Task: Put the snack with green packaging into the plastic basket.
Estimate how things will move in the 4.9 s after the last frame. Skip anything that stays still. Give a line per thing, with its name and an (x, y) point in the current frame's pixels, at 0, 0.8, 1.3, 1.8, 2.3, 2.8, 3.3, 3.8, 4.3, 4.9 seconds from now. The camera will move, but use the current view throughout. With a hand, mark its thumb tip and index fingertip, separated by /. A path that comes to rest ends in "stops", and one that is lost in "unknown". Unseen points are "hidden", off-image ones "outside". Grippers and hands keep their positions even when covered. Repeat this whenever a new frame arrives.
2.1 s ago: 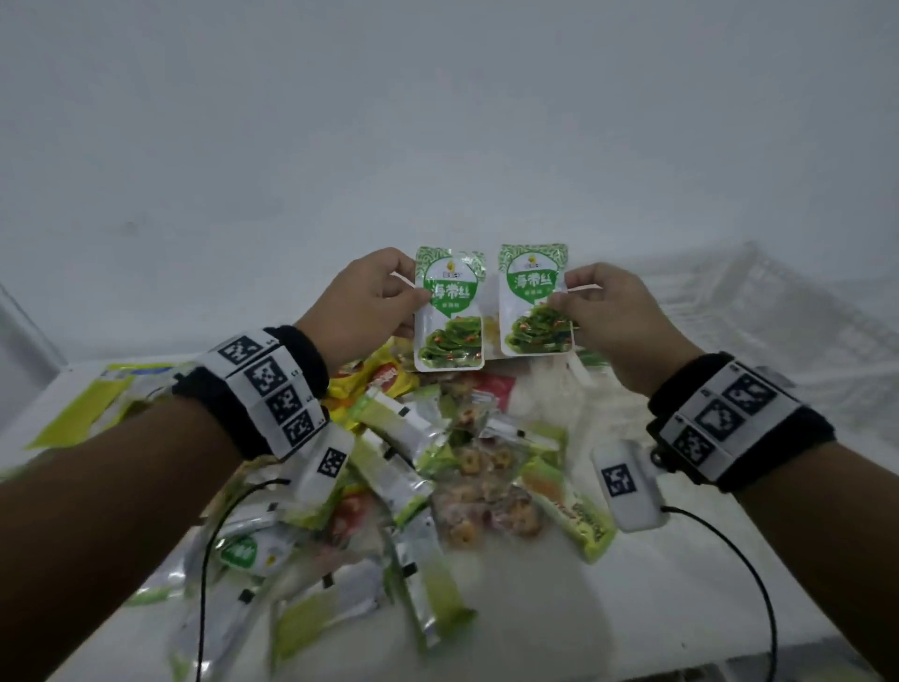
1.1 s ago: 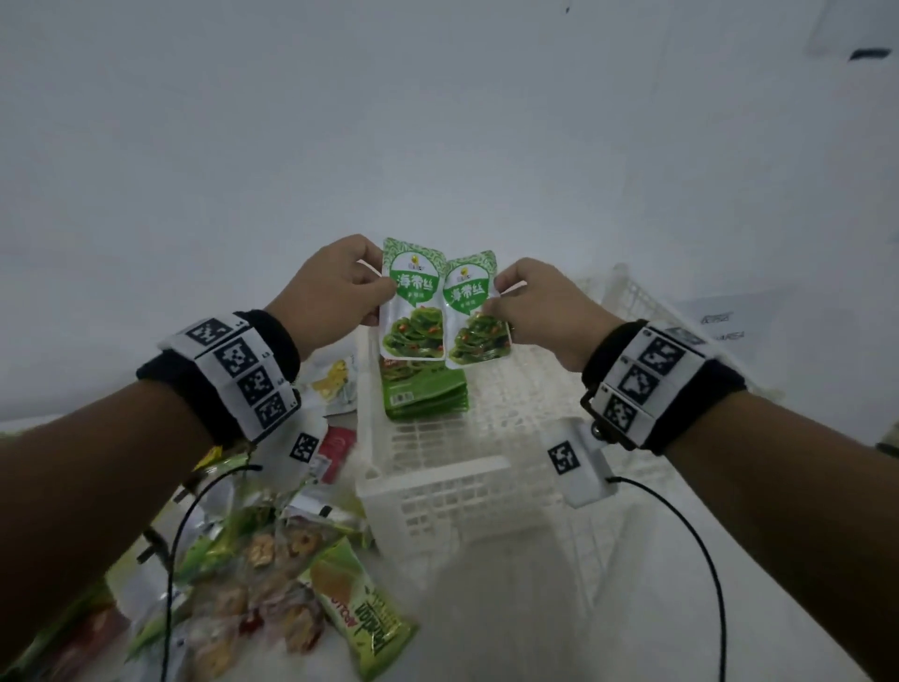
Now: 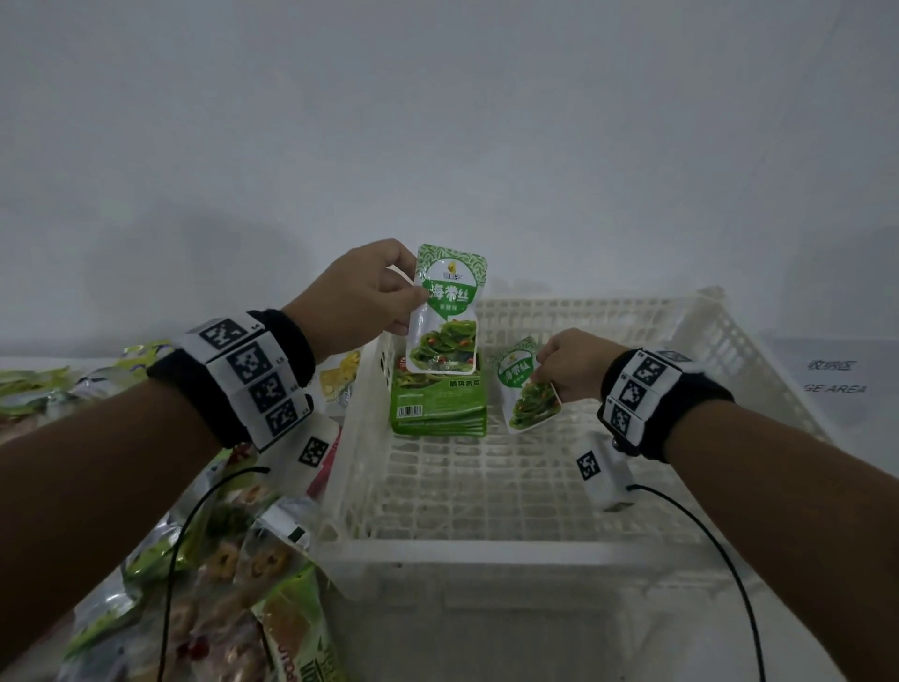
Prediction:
green and white seaweed snack packet: (525, 384) (502, 419) (502, 419) (502, 419) hidden hidden hidden hidden hidden hidden
green and white seaweed snack packet: (447, 311) (439, 307) (459, 303) (519, 366) (518, 395) (508, 399) (506, 399) (512, 401) (503, 401) (503, 401)
left hand: (426, 290)/(415, 284) (411, 288)/(402, 285) (422, 318)/(415, 272) (398, 381)/(366, 324) (384, 380)/(366, 328) (383, 379)/(366, 328) (383, 379)/(366, 328) (385, 380)/(367, 328) (298, 386)/(271, 317) (19, 545)/(19, 521)
right hand: (536, 382)/(541, 377) (506, 323)/(513, 334) (475, 311)/(486, 304) (522, 368)/(536, 353) (516, 394)/(538, 391) (509, 447)/(505, 396) (513, 440)/(507, 395) (484, 389)/(499, 360) (365, 341)/(386, 311) (16, 442)/(78, 403)

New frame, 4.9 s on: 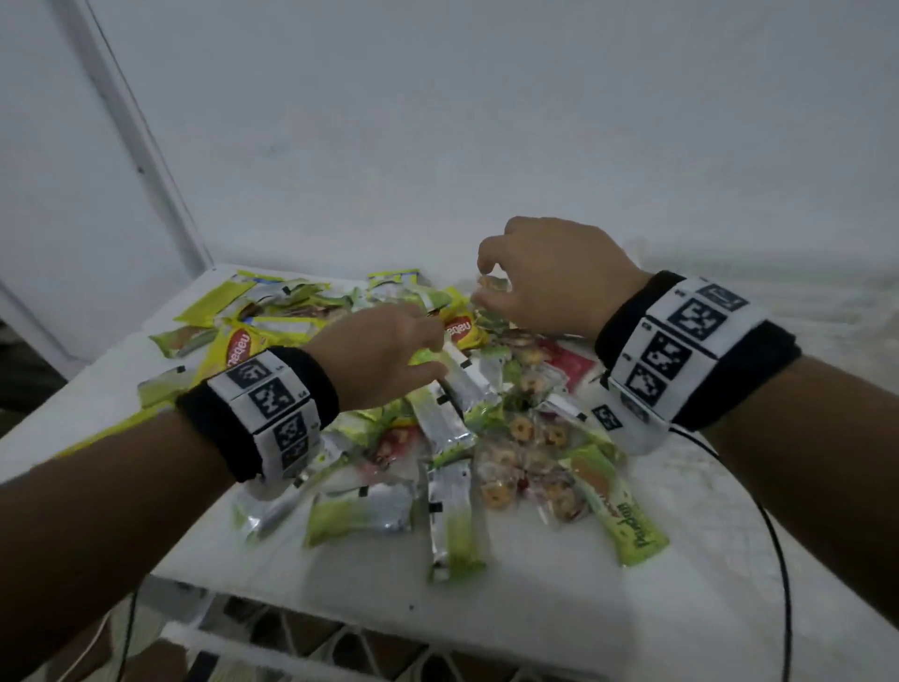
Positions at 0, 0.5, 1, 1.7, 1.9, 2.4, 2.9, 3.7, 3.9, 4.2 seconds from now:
green and white seaweed snack packet: hidden (312, 448) (312, 448) (296, 452) (303, 443) (288, 392) (277, 375) (269, 341) (272, 334) (271, 326)
left hand: (445, 369)/(431, 356) (386, 539)/(396, 509) (387, 529)/(393, 498) (270, 514)/(291, 486) (271, 511)/(297, 483) (261, 429)/(250, 419) (257, 368)/(241, 374) (250, 333)/(236, 346) (250, 327)/(240, 338) (249, 319)/(244, 326)
right hand: (473, 289)/(487, 274) (434, 537)/(425, 465) (437, 553)/(419, 489) (310, 479)/(327, 447) (325, 451)/(336, 445) (298, 366)/(308, 351) (290, 343)/(297, 329) (355, 427)/(367, 394) (381, 414)/(396, 399) (354, 385)/(364, 353)

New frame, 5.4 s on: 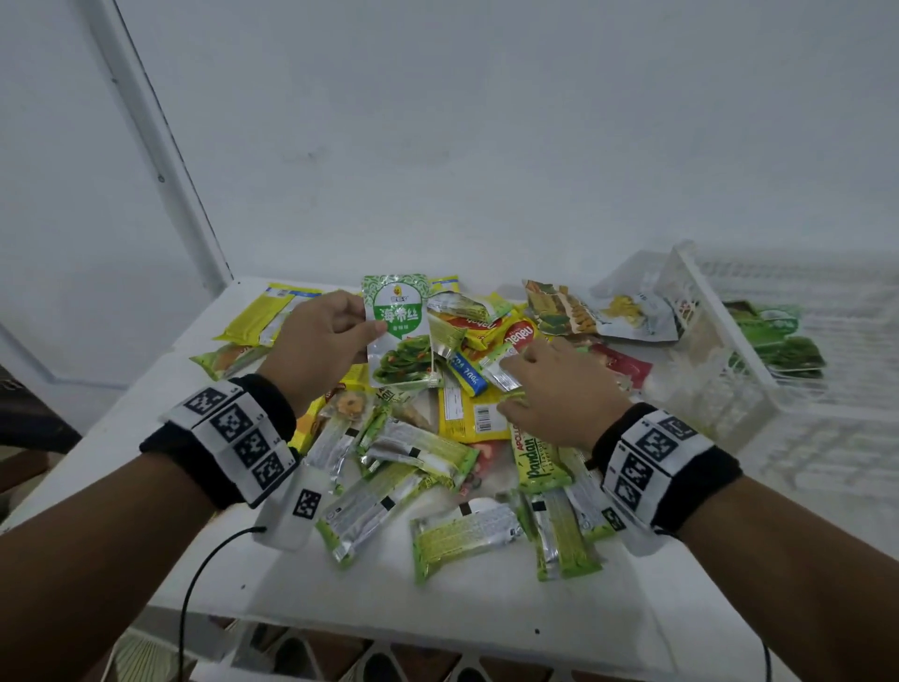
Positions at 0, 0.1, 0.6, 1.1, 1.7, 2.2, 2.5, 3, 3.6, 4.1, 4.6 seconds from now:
green and white seaweed snack packet: (399, 330) (389, 324) (449, 298) (508, 274) (507, 272) (480, 263) (477, 262) (499, 275) (568, 330) (537, 343) (539, 334)
yellow Nabati wafer pack: (506, 346) (506, 346) (506, 346) (506, 346) (506, 346) (499, 343) (537, 322) (538, 357) stops
left hand: (380, 322)/(370, 327) (371, 317)/(362, 321) (433, 287)/(419, 294) (496, 264)/(481, 270) (495, 266)/(484, 270) (467, 256)/(458, 260) (464, 253)/(454, 255) (486, 267)/(476, 269) (544, 327)/(531, 325) (464, 361)/(472, 295) (483, 330)/(498, 295)
right hand: (502, 397)/(510, 370) (478, 414)/(489, 399) (528, 385)/(547, 376) (571, 345)/(573, 353) (552, 358)/(563, 350) (526, 346)/(537, 359) (566, 289)/(582, 301) (614, 318)/(623, 300) (585, 321)/(600, 326) (540, 325)/(552, 318) (547, 316)/(557, 310)

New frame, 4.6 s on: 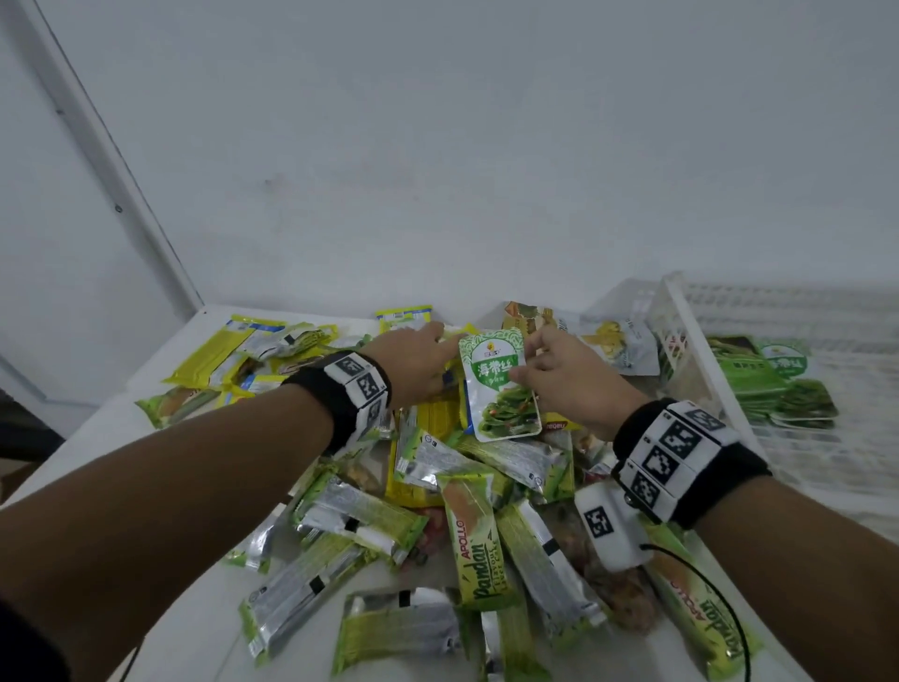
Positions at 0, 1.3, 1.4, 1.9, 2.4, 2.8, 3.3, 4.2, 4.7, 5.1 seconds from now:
green and white seaweed snack packet: (499, 384) (415, 379) (414, 380) (419, 385) (512, 407) (632, 570) (593, 520) (552, 434) (538, 434) (514, 388)
left hand: (445, 373)/(463, 332) (294, 414)/(281, 384) (305, 400)/(285, 384) (362, 415)/(371, 372) (444, 485)/(452, 455) (494, 666)/(526, 592) (555, 477)/(522, 470) (518, 415)/(499, 412) (508, 414)/(489, 413) (485, 376)/(468, 374)
right hand: (508, 364)/(520, 357) (427, 356)/(436, 344) (426, 356)/(436, 341) (432, 359)/(441, 342) (539, 361)/(548, 341) (671, 504)/(687, 487) (617, 475)/(625, 472) (617, 524)/(605, 483) (637, 509)/(640, 443) (558, 463)/(560, 408)

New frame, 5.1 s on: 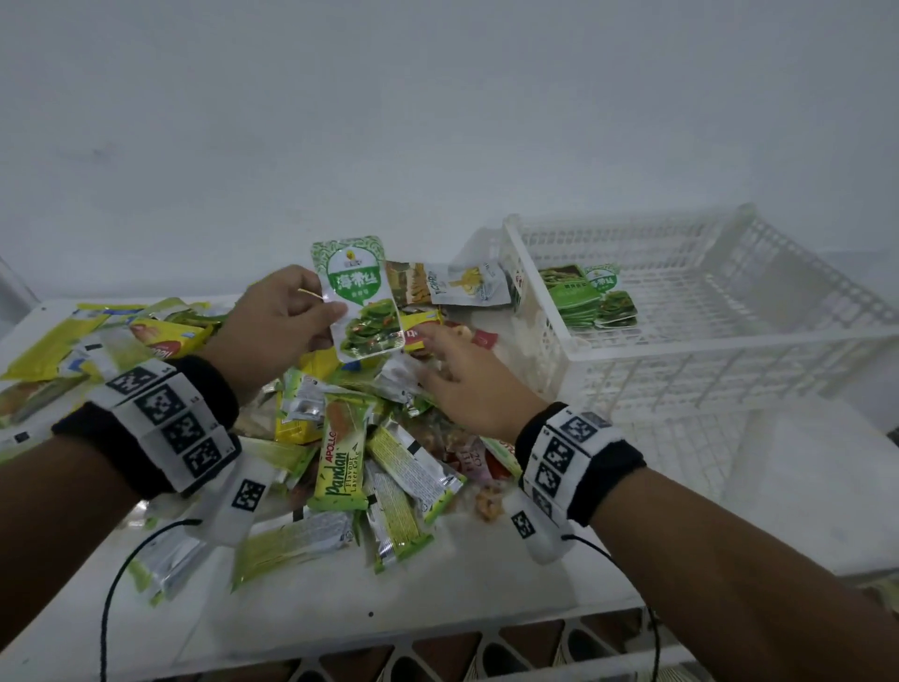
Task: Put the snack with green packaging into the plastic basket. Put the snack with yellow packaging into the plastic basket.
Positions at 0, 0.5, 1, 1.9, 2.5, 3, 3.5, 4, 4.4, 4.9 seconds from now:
green and white seaweed snack packet: (358, 298) (419, 292) (579, 232) (623, 229) (618, 287) (620, 288) (600, 292) stops
left hand: (341, 302)/(327, 304) (397, 300)/(379, 298) (520, 247)/(501, 230) (549, 274)/(513, 243) (556, 267)/(518, 240) (551, 268)/(514, 241) (539, 251)/(489, 223) (299, 313)/(280, 321) outside/(2, 453) outside
right hand: (415, 367)/(416, 327) (449, 292)/(450, 287) (598, 236)/(607, 234) (627, 232)/(632, 228) (624, 280)/(625, 285) (621, 273)/(643, 279) (560, 227)/(567, 205) (324, 220)/(338, 201) (102, 425)/(112, 390) (71, 465)/(78, 406)

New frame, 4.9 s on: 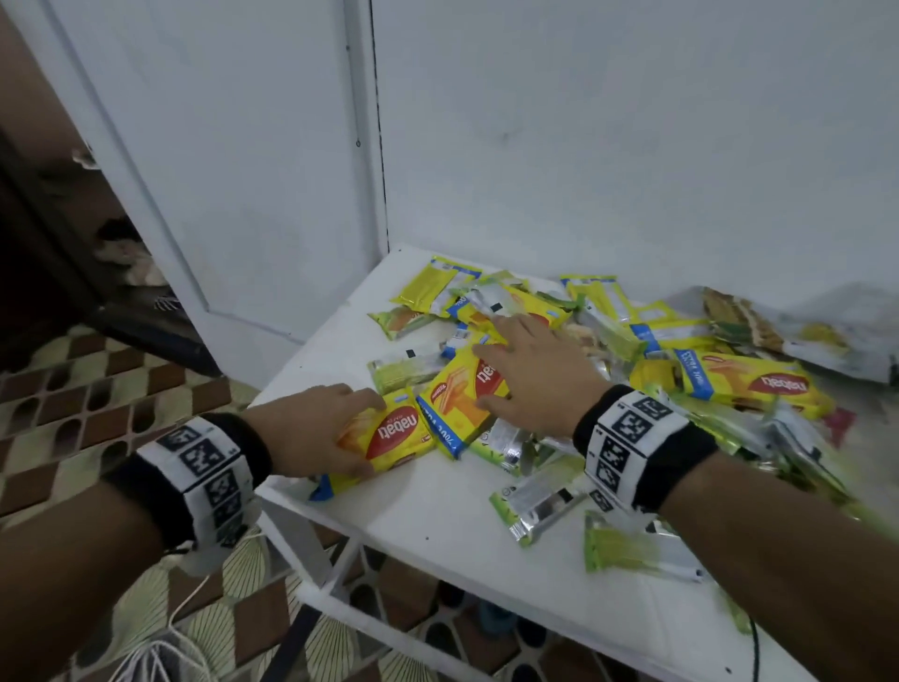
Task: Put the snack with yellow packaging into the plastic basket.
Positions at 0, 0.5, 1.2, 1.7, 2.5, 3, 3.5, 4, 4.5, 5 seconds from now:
small yellow Nabati wafer pack: (531, 309) (531, 309) (528, 309) (454, 290) (457, 310) (459, 324) stops
green Apollo pandan cake packet: hidden hidden (584, 340) (606, 324) (601, 328) (510, 242) (519, 240) (515, 240) (526, 242) (552, 252)
yellow wafer pack with white label: hidden (524, 342) (524, 342) (524, 342) (524, 342) (524, 342) (541, 348) (562, 379) stops
left hand: (379, 471)/(386, 408) (465, 355)/(458, 322) (480, 308)/(500, 292) (430, 300)/(439, 287) (584, 334)/(587, 276) (509, 233)/(488, 230) (525, 226)/(497, 232) (517, 227)/(497, 230) (528, 228)/(507, 232) (555, 239)/(535, 240)
right hand: (474, 397)/(476, 347) (545, 369)/(556, 336) (567, 364)/(595, 346) (613, 342)/(619, 328) (629, 323)/(635, 297) (581, 331)/(575, 320) (570, 383)/(537, 331) (552, 328)/(546, 323) (578, 322)/(584, 310) (646, 318)/(644, 333)

